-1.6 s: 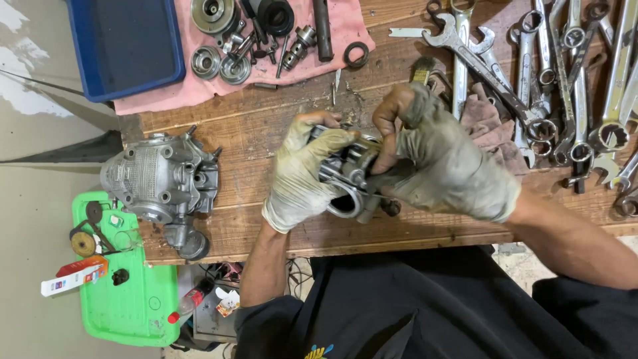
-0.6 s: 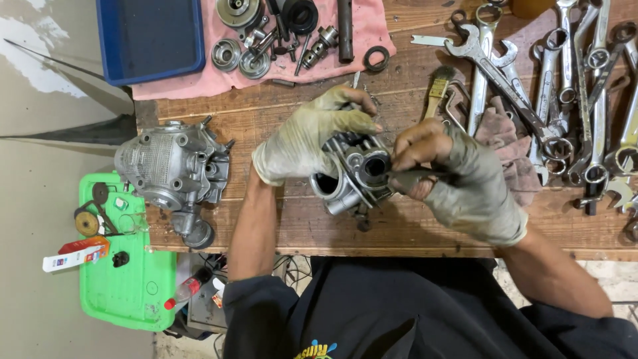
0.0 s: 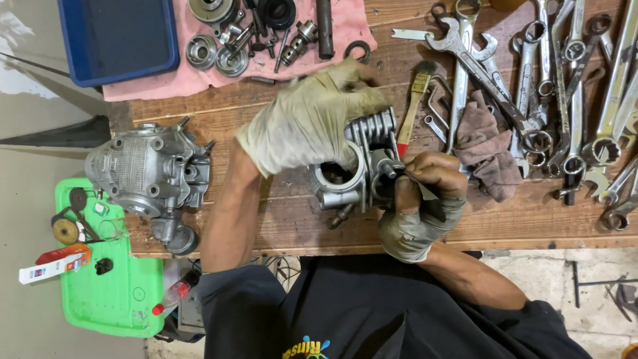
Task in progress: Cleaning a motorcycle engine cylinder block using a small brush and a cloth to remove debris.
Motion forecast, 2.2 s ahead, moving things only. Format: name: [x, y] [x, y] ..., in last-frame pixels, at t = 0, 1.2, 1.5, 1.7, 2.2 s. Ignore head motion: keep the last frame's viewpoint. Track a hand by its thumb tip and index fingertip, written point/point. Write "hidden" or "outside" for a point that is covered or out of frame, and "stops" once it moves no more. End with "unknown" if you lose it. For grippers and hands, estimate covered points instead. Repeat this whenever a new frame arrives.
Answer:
finned metal engine cylinder head: [357, 163] [352, 146] [352, 140] stops
small dark piece of sandpaper: [419, 185] [416, 171] [422, 167] [398, 179] [387, 173]
left hand: [373, 160]/[389, 97] [360, 188]/[346, 152] [369, 175]/[344, 151] [378, 184]/[349, 149] [376, 179]/[349, 143]
right hand: [408, 179]/[418, 179] [402, 166]/[416, 165] [398, 179]/[410, 159] [384, 176]/[384, 174] [380, 163]/[380, 163]

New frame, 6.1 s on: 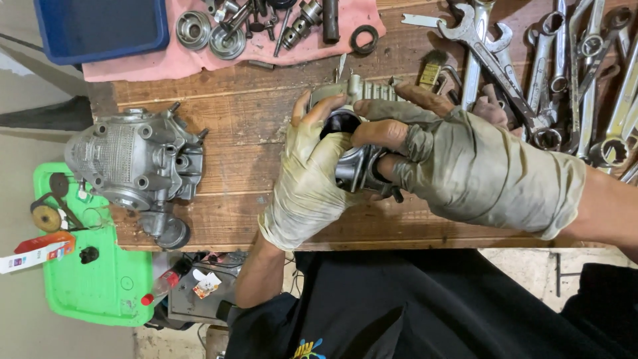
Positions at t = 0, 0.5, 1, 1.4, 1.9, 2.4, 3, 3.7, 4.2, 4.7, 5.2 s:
finned metal engine cylinder head: [354, 137] [352, 137] [353, 137] [354, 138] [354, 136] [353, 135] [354, 134] [353, 129] stops
left hand: [387, 185]/[354, 120] [386, 178]/[360, 131] [379, 179]/[349, 113] [383, 183]/[355, 134] [377, 176]/[358, 134] [380, 171]/[355, 136] [378, 176]/[359, 131] [375, 169]/[350, 110] [357, 149]/[354, 122] [376, 162]/[359, 124] [348, 139]/[344, 108]
right hand: [384, 160]/[355, 144] [384, 135]/[354, 134] [378, 144]/[330, 144] [380, 139]/[341, 129] [381, 143]/[368, 139] [388, 130]/[348, 125] [387, 139]/[361, 140] [384, 140]/[351, 123] [391, 137]/[385, 157] [388, 118]/[357, 125] [377, 136]/[364, 138]

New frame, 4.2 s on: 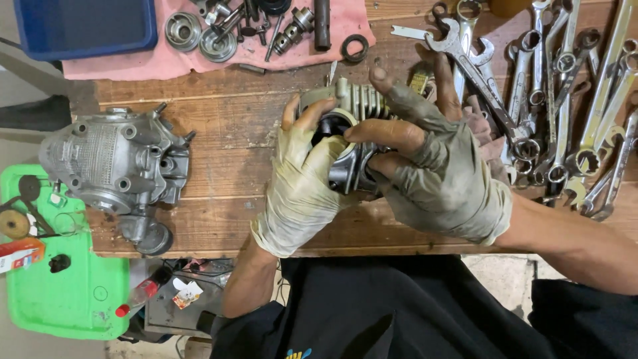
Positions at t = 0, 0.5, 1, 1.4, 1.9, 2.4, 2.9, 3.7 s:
finned metal engine cylinder head: [346, 137] [345, 132] [345, 134] [347, 133] [348, 129] [349, 126] [349, 125] [347, 119]
left hand: [347, 158]/[345, 131] [366, 171]/[349, 134] [338, 148]/[335, 117] [357, 172]/[344, 143] [368, 177]/[347, 143] [361, 169]/[350, 138] [356, 162]/[349, 137] [355, 166]/[345, 128]
right hand: [381, 147]/[376, 166] [379, 129]/[349, 134] [367, 146]/[356, 148] [365, 153]/[366, 152] [369, 155]/[381, 164] [370, 156]/[379, 162] [375, 141]/[386, 151] [365, 144]/[372, 157]

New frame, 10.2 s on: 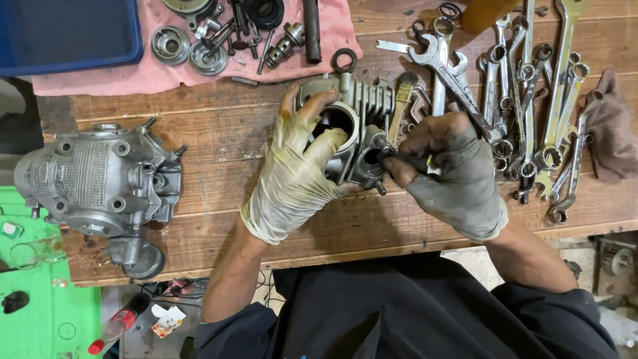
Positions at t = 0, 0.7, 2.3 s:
left hand: [334, 143]/[342, 111] [365, 180]/[340, 144] [367, 175]/[348, 135]
right hand: [391, 158]/[416, 141] [392, 152]/[396, 148] [414, 110]/[416, 110]

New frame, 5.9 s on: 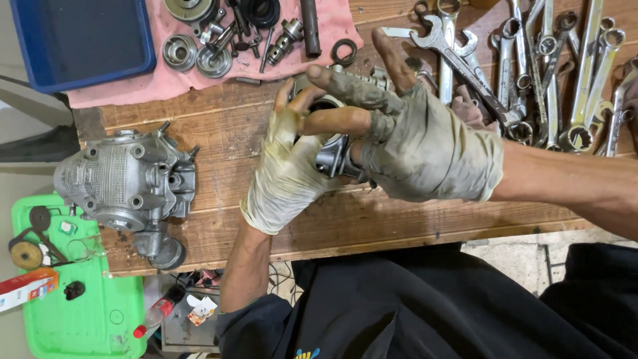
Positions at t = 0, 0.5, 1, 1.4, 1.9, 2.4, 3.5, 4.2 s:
small dark piece of sandpaper: hidden hidden [430, 157] [394, 168] [394, 159] [397, 158] [408, 159] [401, 159]
left hand: [356, 156]/[340, 119] [357, 160]/[335, 132] [378, 165]/[335, 148] [351, 154]/[329, 135] [356, 152]/[338, 148] [383, 165]/[340, 151] [379, 170]/[347, 161] [378, 171]/[346, 161]
right hand: [356, 125]/[309, 118] [360, 128]/[312, 124] [400, 156]/[408, 155] [375, 155]/[385, 161] [377, 144]/[385, 151] [382, 141]/[395, 150] [395, 167]/[413, 154] [431, 152]/[389, 146]

